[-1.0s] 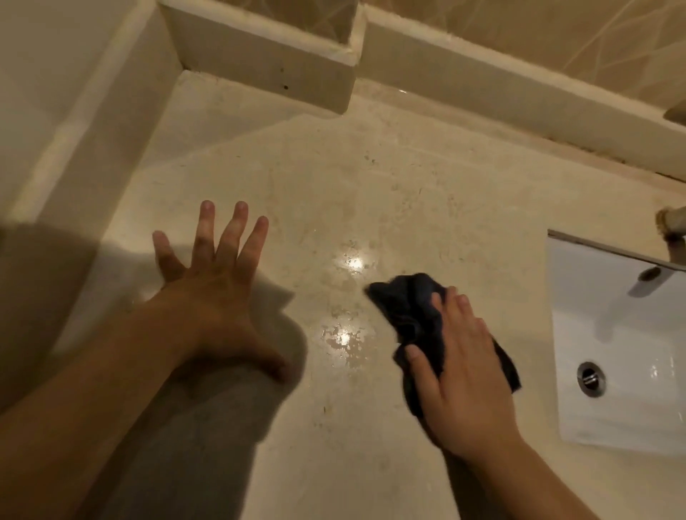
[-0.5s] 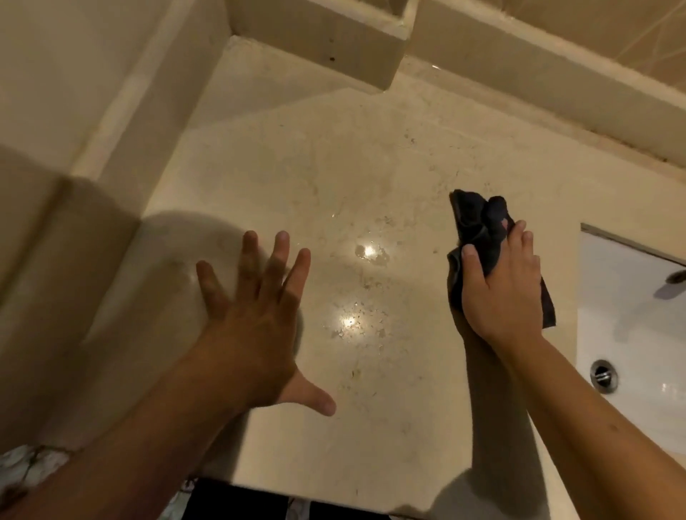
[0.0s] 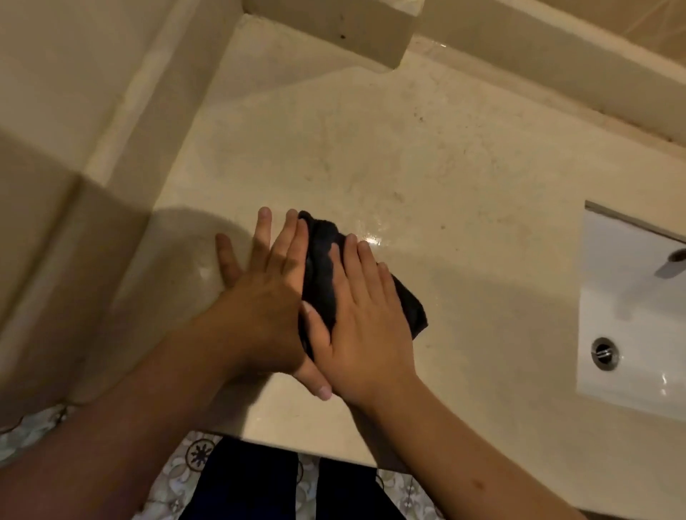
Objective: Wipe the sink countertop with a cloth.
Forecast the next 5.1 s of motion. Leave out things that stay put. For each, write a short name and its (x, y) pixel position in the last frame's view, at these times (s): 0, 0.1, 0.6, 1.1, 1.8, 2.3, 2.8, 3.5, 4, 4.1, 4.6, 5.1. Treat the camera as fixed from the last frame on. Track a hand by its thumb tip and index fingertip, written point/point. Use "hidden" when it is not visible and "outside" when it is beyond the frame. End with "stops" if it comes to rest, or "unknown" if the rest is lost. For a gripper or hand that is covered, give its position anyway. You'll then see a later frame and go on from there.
dark cloth: (343, 281) (362, 313) (525, 328) (372, 345) (551, 316) (364, 270) (546, 294) (398, 388) (585, 345) (597, 342) (428, 372) (534, 369)
left hand: (335, 397)/(308, 223) (337, 395)/(310, 233) (350, 411)/(318, 245) (334, 386)/(299, 273) (359, 436)/(306, 265) (380, 382)/(301, 234) (388, 391)/(314, 237) (400, 447)/(332, 324) (430, 485)/(330, 324) (428, 485)/(330, 324) (425, 470)/(319, 317) (423, 461)/(392, 356)
right hand: (309, 300)/(337, 245) (331, 332)/(352, 273) (530, 332)/(535, 297) (328, 369)/(317, 335) (554, 307)/(561, 281) (343, 278)/(343, 246) (550, 293)/(554, 267) (383, 422)/(374, 387) (584, 355)/(585, 327) (595, 338)/(600, 309) (413, 393)/(401, 356) (520, 378)/(512, 341)

